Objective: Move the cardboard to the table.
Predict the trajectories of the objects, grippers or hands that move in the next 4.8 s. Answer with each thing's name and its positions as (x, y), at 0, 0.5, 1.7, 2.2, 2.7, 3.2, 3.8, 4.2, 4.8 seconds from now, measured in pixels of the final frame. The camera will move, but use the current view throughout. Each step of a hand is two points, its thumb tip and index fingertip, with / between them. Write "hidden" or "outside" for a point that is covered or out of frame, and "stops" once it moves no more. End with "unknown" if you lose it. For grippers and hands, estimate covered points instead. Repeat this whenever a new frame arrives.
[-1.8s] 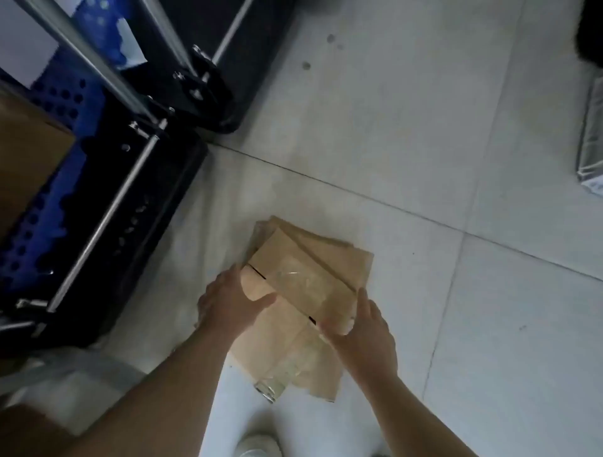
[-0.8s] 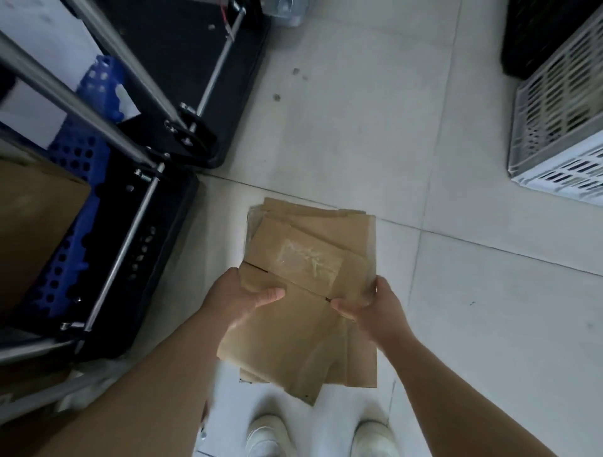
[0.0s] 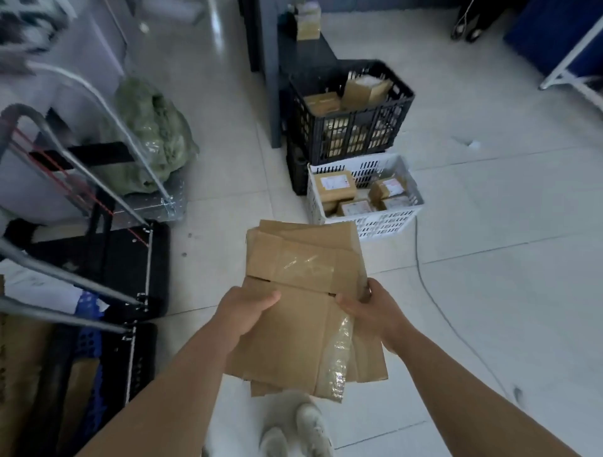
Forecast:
small brown cardboard box: (295, 311) (465, 287) outside outside outside outside outside outside outside
flattened brown cardboard: (363, 316) outside outside outside outside outside outside outside outside
left hand: (282, 287)/(263, 294) (449, 260)/(424, 266) outside outside outside outside outside outside outside
right hand: (335, 297)/(350, 285) (542, 286)/(555, 292) outside outside outside outside outside outside outside

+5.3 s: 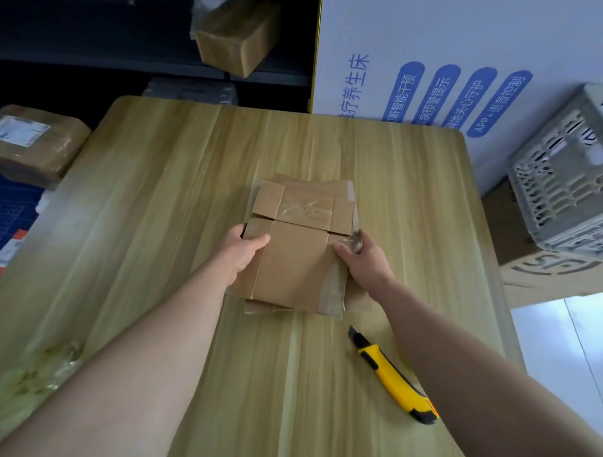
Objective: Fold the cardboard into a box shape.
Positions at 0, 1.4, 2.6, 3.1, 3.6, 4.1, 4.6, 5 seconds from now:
small brown cardboard box: (295, 248) (302, 226) (256, 360) (244, 361) (237, 337) (231, 303) (235, 307) (248, 306)
flattened brown cardboard: (345, 245) (245, 244) stops
left hand: (270, 234)/(261, 229) (262, 235)/(254, 212) (248, 373)/(243, 331) (264, 351)/(263, 337) (205, 314)/(182, 337) (186, 284)/(182, 302) (184, 287)/(199, 254) (213, 286)/(211, 248)
right hand: (335, 243)/(356, 230) (341, 252)/(339, 250) (293, 393)/(291, 369) (256, 357)/(257, 344) (289, 348)/(274, 350) (297, 318)/(291, 324) (305, 307)/(293, 323) (310, 302)/(300, 306)

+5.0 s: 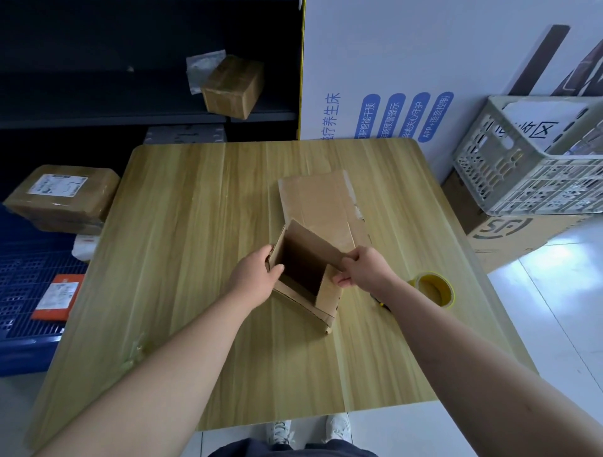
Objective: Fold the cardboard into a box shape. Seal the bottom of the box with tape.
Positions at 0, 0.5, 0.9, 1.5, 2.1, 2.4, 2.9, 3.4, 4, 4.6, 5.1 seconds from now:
small brown cardboard box: (306, 273) (309, 270) (307, 283) (307, 291) (308, 294) (309, 296) (308, 301) (308, 301) (339, 301) (343, 297) (341, 293)
left hand: (280, 263)/(269, 239) (274, 251)/(275, 233) (278, 292)/(281, 270) (283, 287)/(269, 284) (277, 325)/(283, 292) (289, 319)/(283, 292) (277, 290)/(285, 278) (275, 294)/(280, 285) (303, 281)/(313, 277) (315, 277)/(314, 273) (312, 270)/(311, 266)
right hand: (348, 262)/(342, 266) (353, 258)/(349, 262) (347, 256)/(341, 257) (338, 285)/(344, 275) (343, 288)/(343, 264) (352, 272)/(337, 269) (338, 292)/(338, 281) (341, 292)/(341, 284) (375, 300)/(375, 290) (375, 293)/(376, 286) (416, 292)/(408, 286)

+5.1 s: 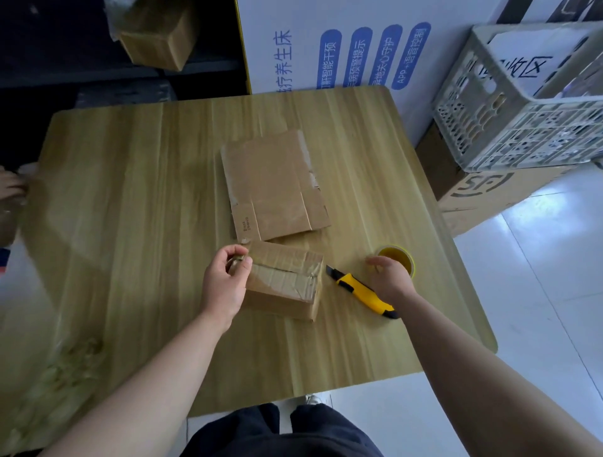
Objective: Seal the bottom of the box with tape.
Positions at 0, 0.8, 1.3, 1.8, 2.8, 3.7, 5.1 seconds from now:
small brown cardboard box: (281, 280) (277, 287) (262, 303) (259, 310) (258, 317) (267, 321) (266, 323)
yellow tape roll: (394, 262) (296, 254) (285, 272) (279, 277) (269, 270) (283, 289) (286, 292)
left hand: (248, 256)/(247, 251) (248, 259)/(248, 253) (239, 244)/(254, 254) (257, 249)/(255, 251) (229, 263)/(232, 268) (214, 272)/(216, 278) (226, 290)/(215, 274)
right hand: (372, 268)/(367, 260) (317, 261)/(316, 240) (303, 273)/(287, 263) (281, 276)/(279, 274) (290, 287)/(294, 262) (307, 299)/(302, 280) (301, 314)/(305, 283)

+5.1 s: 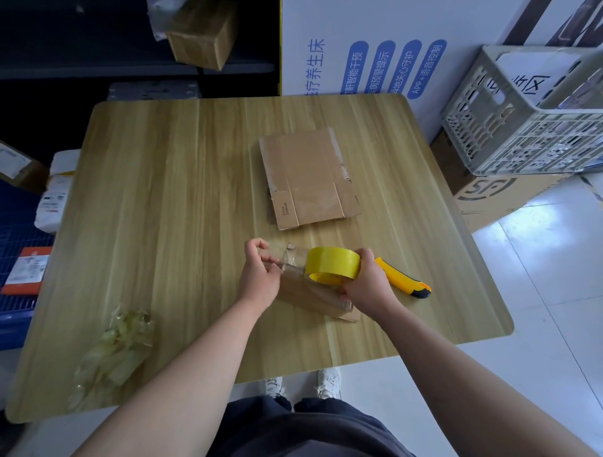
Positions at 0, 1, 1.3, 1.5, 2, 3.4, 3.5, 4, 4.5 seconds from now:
left hand: (276, 263)/(268, 248) (294, 237)/(284, 251) (292, 240)/(288, 247) (280, 245)/(278, 256) (262, 258)/(264, 266) (276, 280)/(293, 263) (278, 277)/(290, 265) (283, 284)/(283, 270) (286, 310)/(303, 248)

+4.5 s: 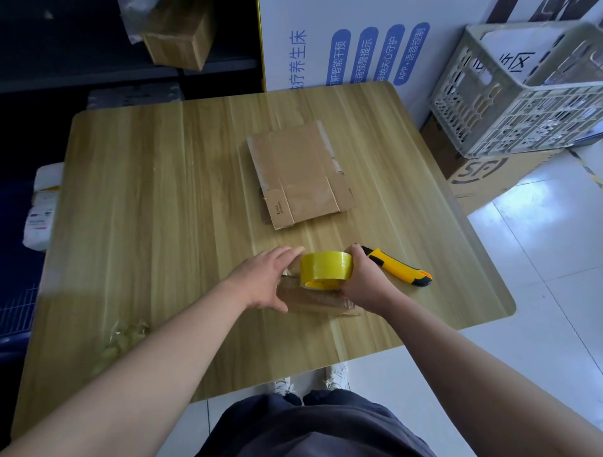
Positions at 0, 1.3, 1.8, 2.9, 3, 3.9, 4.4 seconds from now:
small brown cardboard box: (316, 295) (331, 281) (335, 278) (350, 277) (352, 277) (333, 255) (344, 249)
yellow tape roll: (326, 270) (387, 287) (376, 287) (382, 293) (382, 292) (363, 296) (364, 303)
left hand: (288, 311)/(300, 246) (287, 310)/(296, 248) (290, 306)/(295, 244) (325, 260)/(287, 246) (322, 256)/(292, 237) (329, 251)/(279, 229) (354, 288)/(341, 303)
right hand: (341, 284)/(340, 261) (390, 283)/(401, 269) (391, 287)/(390, 277) (373, 277)/(391, 286) (372, 277)/(389, 286) (360, 282)/(370, 296) (362, 282)/(368, 298)

